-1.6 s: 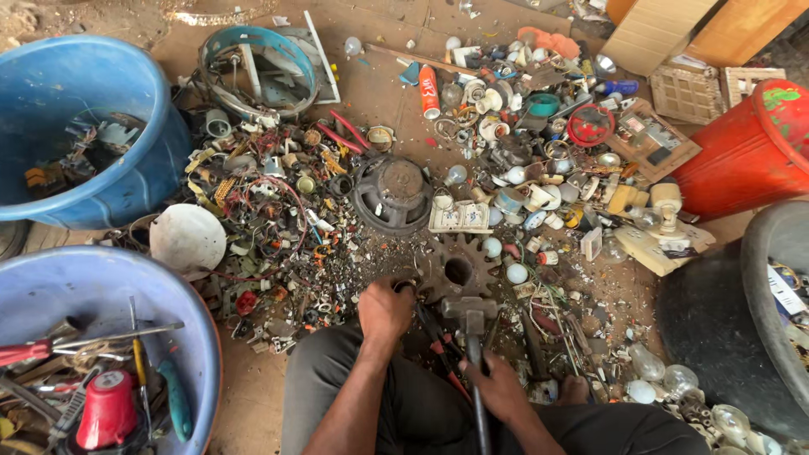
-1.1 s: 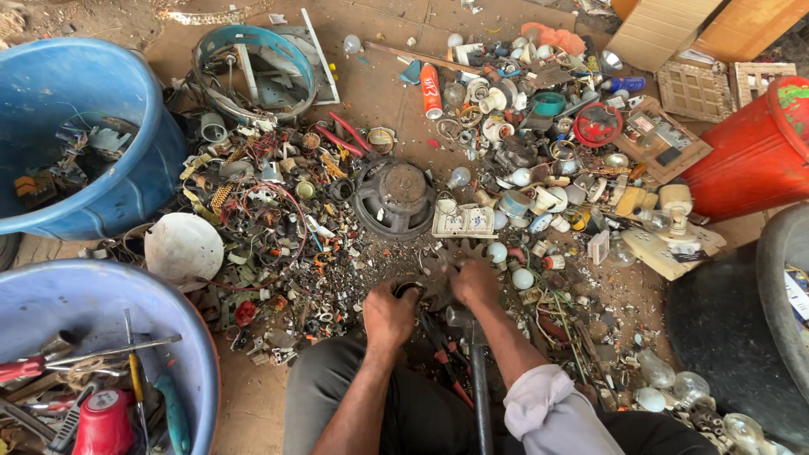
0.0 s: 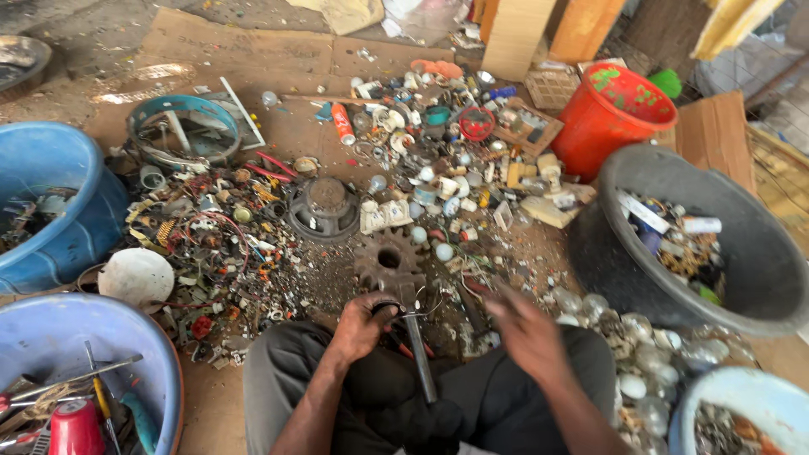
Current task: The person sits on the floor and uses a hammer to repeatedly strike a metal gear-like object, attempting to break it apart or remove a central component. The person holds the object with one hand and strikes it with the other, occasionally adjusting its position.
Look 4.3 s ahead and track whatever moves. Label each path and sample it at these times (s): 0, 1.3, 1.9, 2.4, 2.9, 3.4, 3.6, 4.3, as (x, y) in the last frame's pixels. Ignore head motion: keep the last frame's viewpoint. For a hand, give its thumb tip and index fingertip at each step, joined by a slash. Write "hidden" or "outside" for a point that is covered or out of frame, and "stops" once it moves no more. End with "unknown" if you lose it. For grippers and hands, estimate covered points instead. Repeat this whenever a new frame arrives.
metal-handled hammer: (413, 329) (425, 289) (418, 263) (433, 281) (420, 300) stops
small black round component with metal ring: (386, 310) (367, 294) (357, 296) (351, 285) (355, 274) (326, 239) (320, 232) (318, 234)
left hand: (396, 311)/(400, 308) (353, 292)/(356, 294) (352, 294)/(358, 297) (353, 286)/(348, 285) (362, 273)/(365, 269) (330, 238)/(334, 237) (321, 231)/(321, 231) (320, 233)/(316, 231)
right hand: (496, 313)/(501, 287) (420, 300)/(421, 290) (411, 276)/(423, 251) (419, 284)/(421, 288) (409, 309)/(419, 307) stops

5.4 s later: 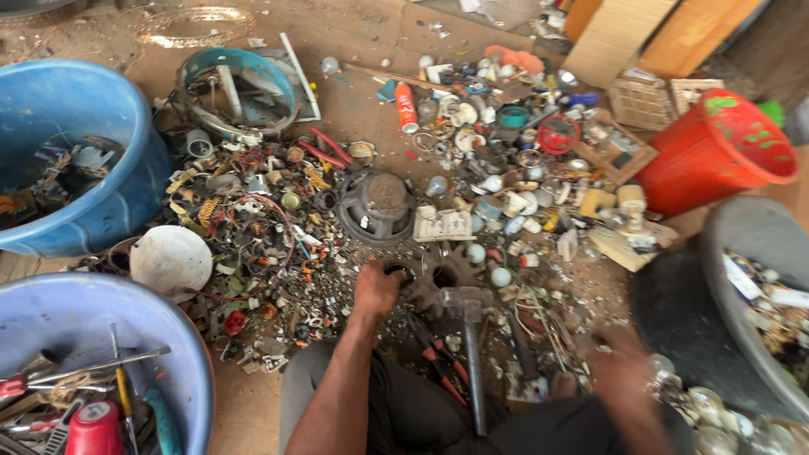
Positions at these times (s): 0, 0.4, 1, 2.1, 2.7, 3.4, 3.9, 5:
metal-handled hammer: (471, 336) (471, 336) (475, 339) (467, 314) (469, 313) (493, 301) (471, 318) (491, 380)
small black round component with metal ring: (398, 272) (400, 282) hidden (402, 292) (404, 291) (406, 288) (400, 288) (471, 379)
left hand: (403, 272)/(401, 265) (399, 288)/(397, 284) (406, 296)/(387, 298) (406, 297)/(391, 298) (405, 299)/(398, 303) (404, 296)/(397, 296) (400, 294)/(396, 289) (471, 380)/(466, 369)
right hand: (586, 345)/(593, 333) (698, 448)/(711, 440) (478, 354)/(467, 364) (471, 335)/(485, 315) (468, 337)/(482, 311) (489, 329)/(498, 306) (475, 335)/(473, 333) (495, 381)/(503, 371)

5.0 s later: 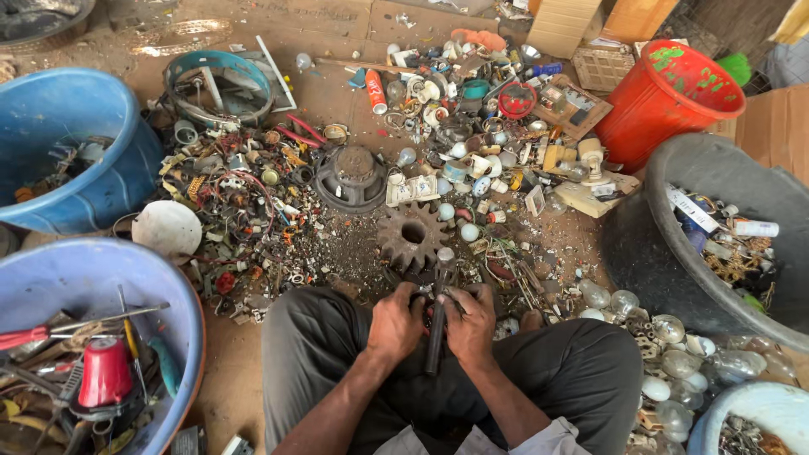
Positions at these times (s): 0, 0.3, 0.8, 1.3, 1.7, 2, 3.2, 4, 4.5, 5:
small black round component with metal ring: (421, 298) (427, 302) (417, 303) (417, 296) (421, 298) (425, 300) (422, 296) (412, 286) (411, 280) (419, 275)
left hand: (420, 299)/(416, 290) (425, 305)/(420, 294) (419, 302)/(416, 295) (424, 299)/(427, 299) (426, 299)/(430, 296) (427, 300)/(432, 299) (426, 295)/(428, 293) (409, 287)/(407, 276) (410, 278)/(405, 270) (415, 274)/(413, 266)
right hand: (442, 299)/(449, 291) (442, 302)/(451, 301) (453, 296)/(450, 289) (438, 303)/(444, 292) (438, 303)/(443, 293) (444, 299)/(447, 292) (449, 298)/(447, 287) (434, 296)/(426, 272) (433, 288)/(445, 270) (439, 275)/(452, 249)

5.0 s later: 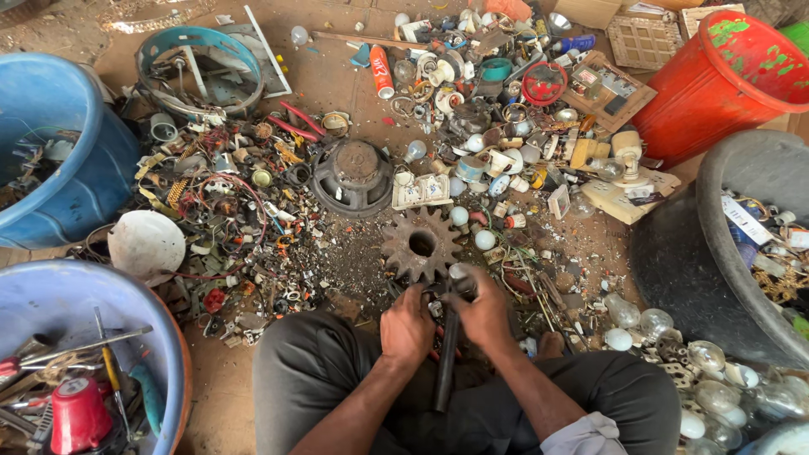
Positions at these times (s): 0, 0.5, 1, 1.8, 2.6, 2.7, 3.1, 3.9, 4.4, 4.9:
metal-handled hammer: (453, 318) (454, 322) (498, 301) (429, 267) (454, 270) (457, 290) (447, 265) (448, 288) (441, 288) (464, 280)
small black round component with metal ring: (427, 297) (392, 274) (393, 273) (391, 274) (391, 274) (391, 273) (392, 277) stops
left hand: (422, 296)/(421, 287) (395, 274)/(384, 269) (393, 273)/(381, 270) (394, 278)/(387, 273) (390, 276)/(382, 273) (391, 279)/(387, 281) (393, 280)/(385, 278) (391, 284)/(383, 284) (398, 280)/(389, 282) (395, 284)/(393, 285)
right hand: (450, 296)/(466, 266) (447, 313)/(451, 322) (472, 314)/(465, 295) (424, 284)/(440, 295) (447, 295)/(446, 275) (445, 305)/(444, 283) (447, 291)/(451, 295) (435, 301)/(442, 293) (443, 308)/(445, 294) (463, 300)/(454, 289)

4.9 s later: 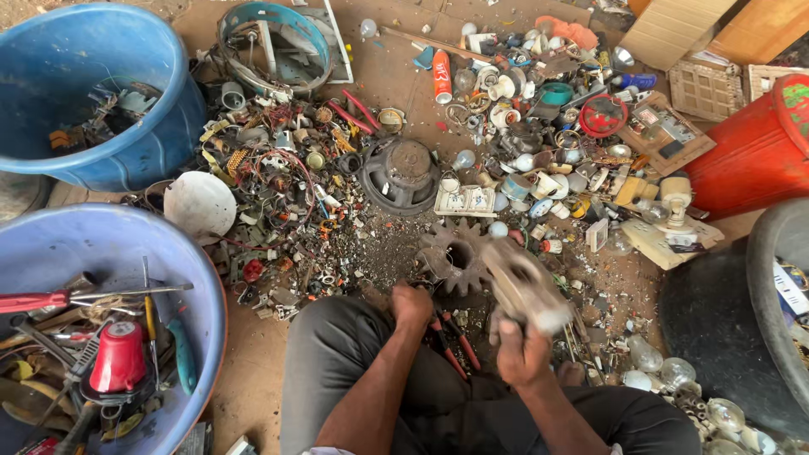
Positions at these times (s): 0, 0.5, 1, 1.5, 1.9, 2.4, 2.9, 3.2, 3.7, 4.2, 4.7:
metal-handled hammer: (521, 298) (482, 312) (488, 346) stops
small black round component with metal ring: (421, 286) (416, 273) (457, 328) (469, 366) (467, 360) (480, 367) (480, 368) (478, 364) (477, 351) (478, 356) (472, 378)
left hand: (420, 288)/(417, 288) (416, 270)/(416, 275) (464, 323)/(460, 309) (474, 359)/(480, 358) (472, 354)/(477, 356) (474, 363)/(472, 349) (469, 359)/(467, 355) (465, 356)/(463, 343) (469, 346)/(478, 342) (473, 348)/(480, 344) (477, 366)/(495, 344)
right hand: (507, 317)/(497, 304) (480, 311)/(478, 335) (504, 327)/(499, 318) (521, 367)/(509, 371) (512, 361)/(502, 358) (498, 364)/(506, 357) (491, 370)/(500, 364) (489, 361)/(497, 354) (500, 365)/(502, 348) (489, 380)/(494, 363) (485, 403)/(489, 392)

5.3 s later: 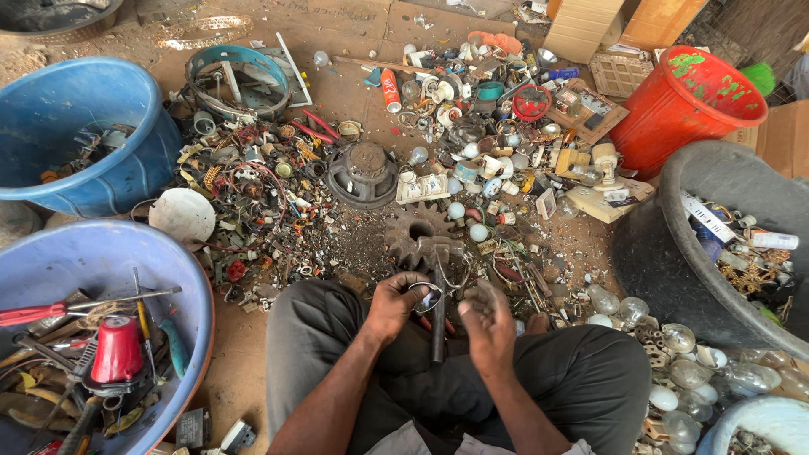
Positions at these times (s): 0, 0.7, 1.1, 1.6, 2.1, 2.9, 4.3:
small black round component with metal ring: (423, 296) (421, 289) (418, 287) (420, 293) (411, 291) (422, 290) (415, 281)
left hand: (428, 289)/(429, 283) (423, 280)/(428, 279) (420, 278)/(425, 277) (425, 286)/(428, 285) (409, 277)/(411, 275) (424, 275)/(428, 273) (406, 264)/(412, 261)
right hand: (463, 305)/(473, 284) (480, 287)/(465, 288) (472, 287)/(464, 285) (448, 323)/(451, 300) (435, 312)/(456, 308) (460, 303)/(461, 306) (749, 352)/(748, 342)

